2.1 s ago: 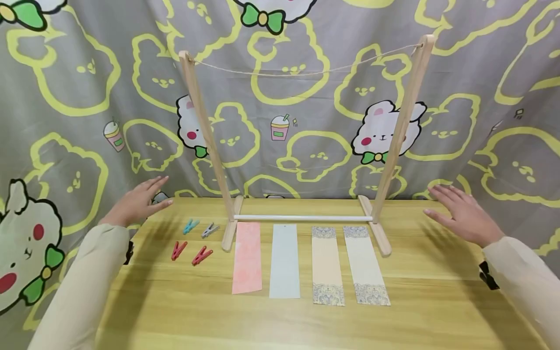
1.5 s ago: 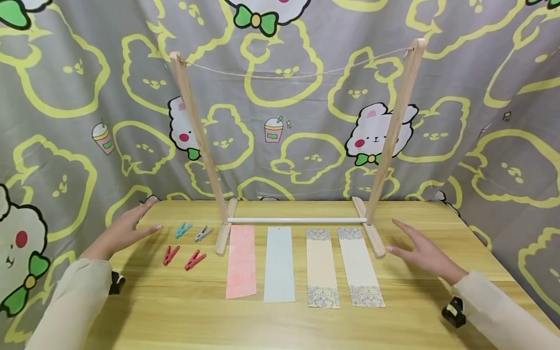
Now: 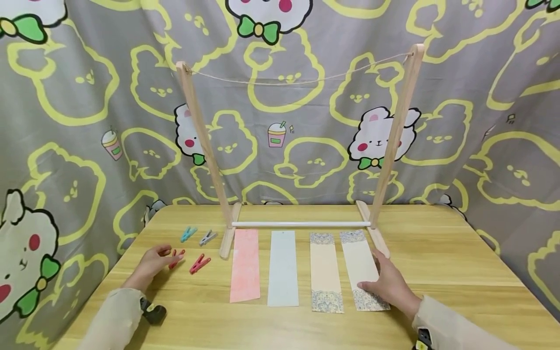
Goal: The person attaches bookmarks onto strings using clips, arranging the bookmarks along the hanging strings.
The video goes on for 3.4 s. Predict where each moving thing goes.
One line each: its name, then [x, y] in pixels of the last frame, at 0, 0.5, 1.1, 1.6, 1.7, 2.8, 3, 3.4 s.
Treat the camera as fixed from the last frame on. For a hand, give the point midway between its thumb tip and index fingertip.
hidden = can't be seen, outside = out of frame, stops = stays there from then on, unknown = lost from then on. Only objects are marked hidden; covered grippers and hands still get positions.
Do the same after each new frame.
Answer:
cream bookmark with patterned ends: [363, 269] [363, 269] [363, 254] [360, 219] [361, 207] [354, 129] [352, 123] [348, 117]
red clothespin: [177, 259] [175, 259] [176, 259] [185, 225] [193, 214] [277, 118] [289, 101] [319, 56]
left hand: [174, 252] [178, 255] [179, 252] [188, 217] [195, 206] [281, 105] [294, 88] [324, 39]
right hand: [369, 268] [376, 262] [375, 248] [373, 217] [375, 206] [368, 129] [367, 125] [363, 118]

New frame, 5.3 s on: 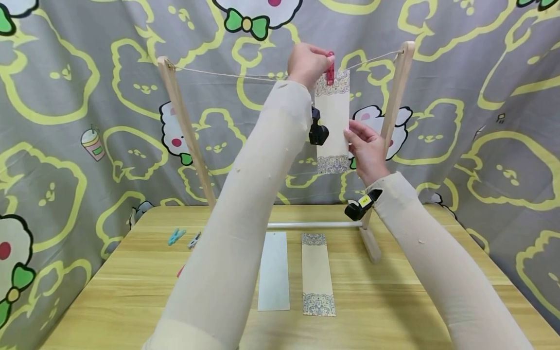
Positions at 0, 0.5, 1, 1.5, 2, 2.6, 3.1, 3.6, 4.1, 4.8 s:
cream bookmark with patterned ends: [333, 122] [330, 131] stops
red clothespin: [330, 68] [329, 86] stops
left hand: [335, 53] [324, 54] [281, 89] [235, 123] [198, 172] [178, 210] [180, 236] [184, 254] [188, 259] [196, 261]
right hand: [347, 124] [344, 135] [344, 148] [345, 170] [341, 204] [332, 238] [326, 248] [323, 253] [319, 258] [323, 262]

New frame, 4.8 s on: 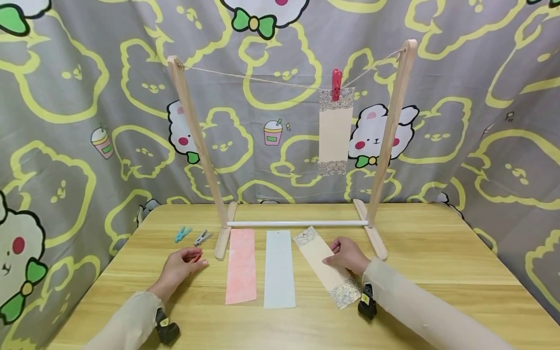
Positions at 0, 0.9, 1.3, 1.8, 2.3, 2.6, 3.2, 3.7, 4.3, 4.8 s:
peach bookmark with patterned ends: [326, 266] [330, 266] [333, 263] [326, 238] [305, 216] [298, 201] [299, 169] [298, 153] [300, 139] [301, 133]
red clothespin: [195, 259] [192, 258] [195, 258] [201, 232] [218, 201] [227, 182] [249, 135] [270, 105] [286, 76] [294, 65]
left hand: [202, 259] [200, 257] [205, 247] [209, 220] [222, 189] [232, 169] [252, 120] [275, 87] [291, 52] [298, 43]
right hand: [329, 260] [335, 252] [337, 248] [334, 226] [316, 207] [311, 192] [314, 164] [313, 148] [316, 135] [316, 128]

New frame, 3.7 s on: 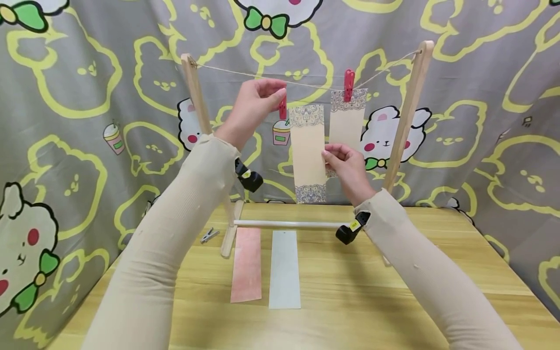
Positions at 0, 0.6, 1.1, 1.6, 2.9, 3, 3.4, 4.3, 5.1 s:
peach bookmark with patterned ends: [309, 154] [311, 140] [312, 133] [314, 134] [312, 137] stops
red clothespin: [283, 105] [299, 76] [307, 65] [312, 72] [312, 86] [312, 87] stops
left hand: [288, 86] [305, 52] [312, 43] [318, 50] [319, 68] [318, 68] [315, 68] [262, 97] [209, 166]
right hand: [323, 149] [326, 136] [327, 129] [327, 129] [326, 131] [326, 132] [327, 133] [327, 155] [316, 214]

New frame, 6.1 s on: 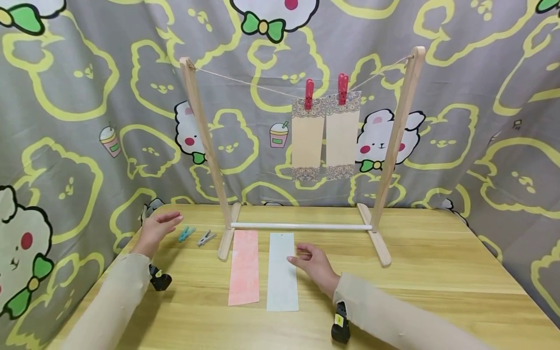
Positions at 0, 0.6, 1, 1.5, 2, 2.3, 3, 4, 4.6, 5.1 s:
pale blue bookmark: [282, 271] [283, 271] [282, 271] [284, 268] [282, 267] [282, 266] [284, 261] [275, 201] [278, 176] [278, 160]
turquoise clothespin: [185, 234] [186, 235] [186, 233] [190, 229] [188, 229] [188, 228] [182, 230] [196, 168] [194, 137] [206, 110]
left hand: [178, 215] [181, 228] [184, 228] [188, 228] [190, 228] [191, 229] [185, 219] [200, 155] [197, 121] [208, 92]
right hand: [291, 254] [287, 263] [287, 263] [288, 266] [289, 266] [289, 265] [292, 252] [290, 201] [293, 178] [293, 162]

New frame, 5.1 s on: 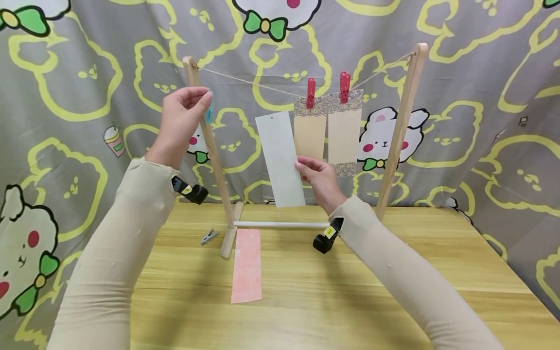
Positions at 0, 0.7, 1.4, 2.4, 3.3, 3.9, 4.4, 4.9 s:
pale blue bookmark: [280, 159] [280, 145] [283, 137] [284, 137] [282, 141] stops
turquoise clothespin: [208, 110] [248, 83] [271, 73] [279, 89] stops
left hand: [210, 91] [250, 61] [269, 51] [279, 70] [279, 74] [269, 70] [245, 99] [230, 141]
right hand: [295, 161] [293, 147] [297, 139] [298, 140] [296, 144] [293, 153] [294, 173] [292, 198]

